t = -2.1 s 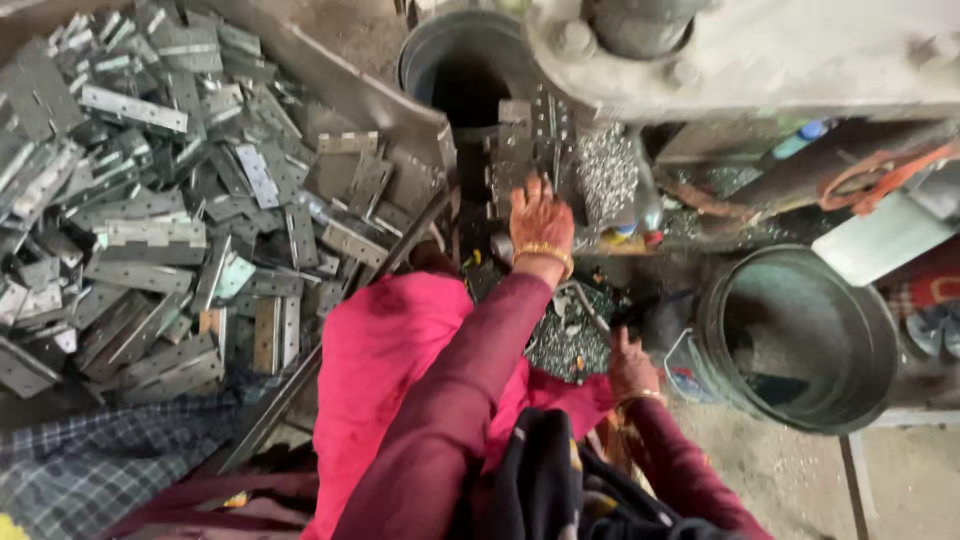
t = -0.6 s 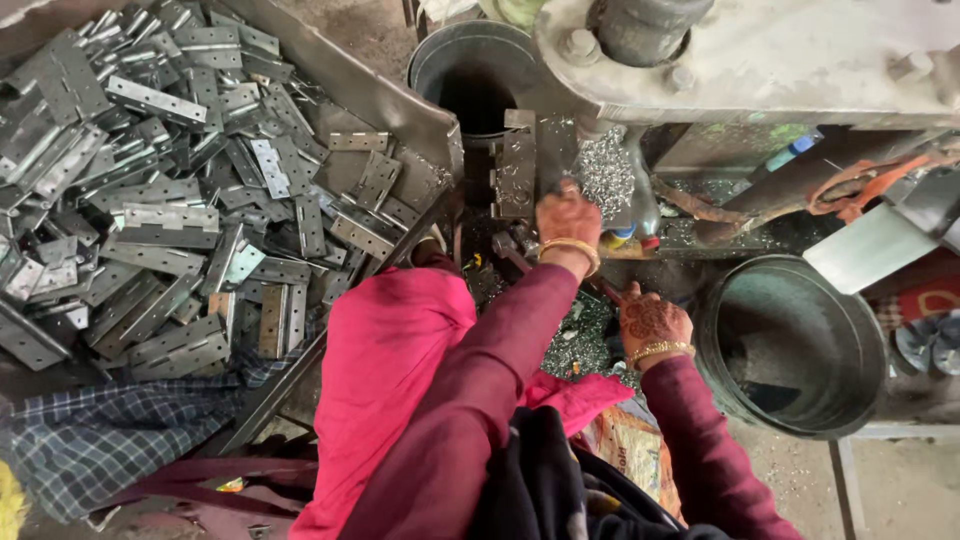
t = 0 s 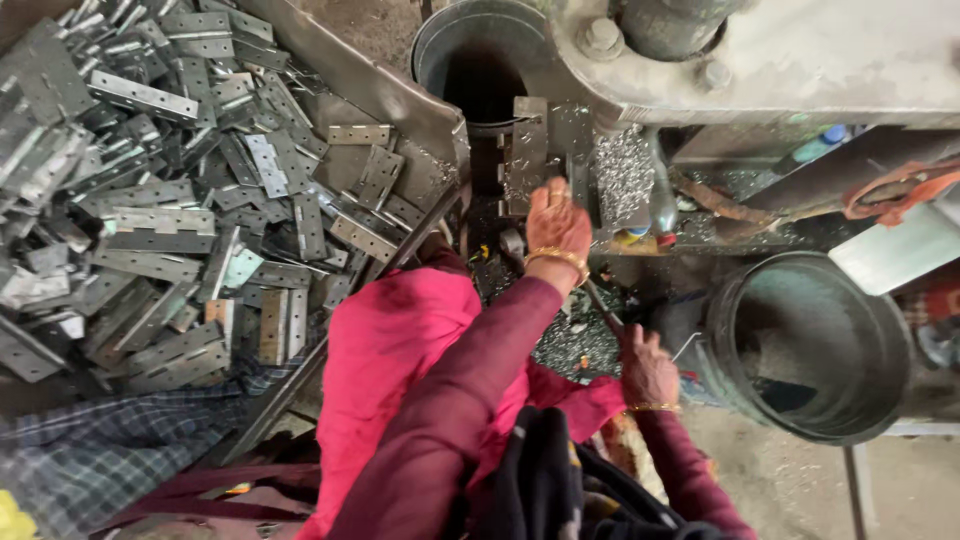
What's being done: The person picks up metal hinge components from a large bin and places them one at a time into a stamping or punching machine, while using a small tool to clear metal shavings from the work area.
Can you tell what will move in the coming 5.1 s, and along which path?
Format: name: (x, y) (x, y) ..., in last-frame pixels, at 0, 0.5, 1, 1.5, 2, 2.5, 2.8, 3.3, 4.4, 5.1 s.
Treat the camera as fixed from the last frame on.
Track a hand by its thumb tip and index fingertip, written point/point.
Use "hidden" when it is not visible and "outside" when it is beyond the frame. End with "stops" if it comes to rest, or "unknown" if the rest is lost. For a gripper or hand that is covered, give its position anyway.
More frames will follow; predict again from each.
metal lever handle with reddish grip: (605, 310) (605, 316) (615, 313) (612, 309) (612, 325) (627, 342) (711, 295) (711, 295) (711, 295) (666, 282)
steel hinge: hidden hidden hidden hidden hidden (413, 182) (555, 246) (579, 223) (593, 245) (579, 200)
left hand: (575, 228)/(566, 225) (569, 230)/(563, 229) (575, 201)/(568, 201) (568, 198)/(563, 191) (411, 185)/(395, 166) (422, 202)/(409, 179) (554, 265)/(552, 243) (590, 239)/(576, 223) (577, 244)/(577, 224) (583, 229)/(575, 224)
right hand: (633, 339)/(640, 325) (628, 352)/(635, 340) (640, 348)/(648, 336) (628, 342)/(638, 329) (635, 356)/(643, 341) (633, 353)/(649, 330) (556, 302)/(577, 249) (629, 273)/(631, 247) (613, 263)/(615, 237) (654, 295)/(660, 278)

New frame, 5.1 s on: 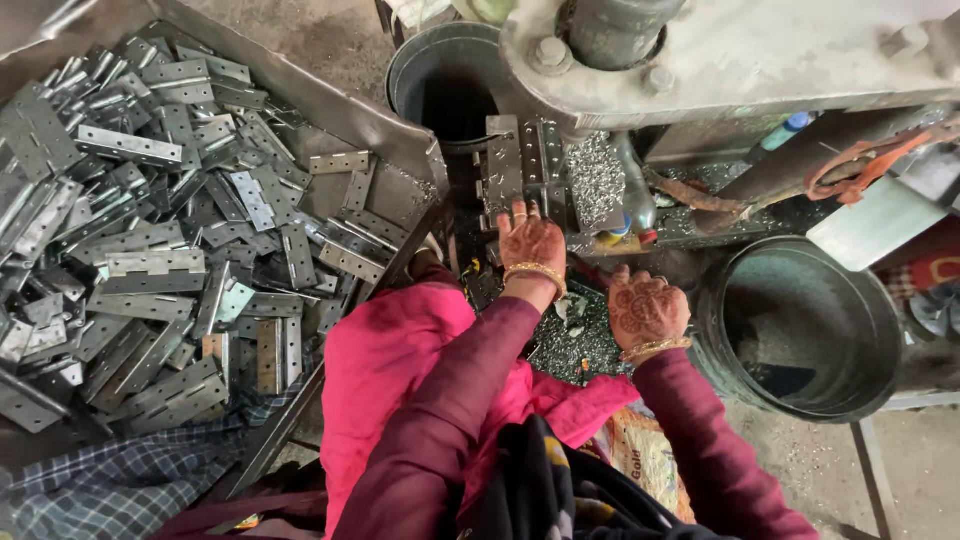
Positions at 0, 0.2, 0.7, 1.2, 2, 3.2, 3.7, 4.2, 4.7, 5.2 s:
metal lever handle with reddish grip: (598, 280) (591, 280) (593, 281) (595, 278) (586, 296) (587, 320) (590, 348) (614, 335) (603, 302) (595, 310)
steel hinge: (546, 208) (548, 208) (441, 111) (545, 211) (541, 173) (534, 166) (541, 230) (553, 181) (545, 184) (540, 186)
left hand: (553, 235)/(546, 231) (562, 252)/(563, 223) (443, 165)/(450, 135) (554, 243)/(559, 215) (548, 230)/(541, 214) (542, 209)/(538, 190) (543, 283)/(543, 260) (565, 236)/(561, 219) (549, 231)/(543, 227) (544, 235)/(539, 232)
right hand: (625, 292)/(630, 274) (627, 296)/(633, 275) (626, 296)/(634, 274) (624, 295)/(630, 276) (617, 332)/(625, 319) (609, 351)/(621, 331) (630, 342)/(634, 324) (641, 331)/(641, 315) (635, 327)/(637, 312) (624, 339)/(630, 327)

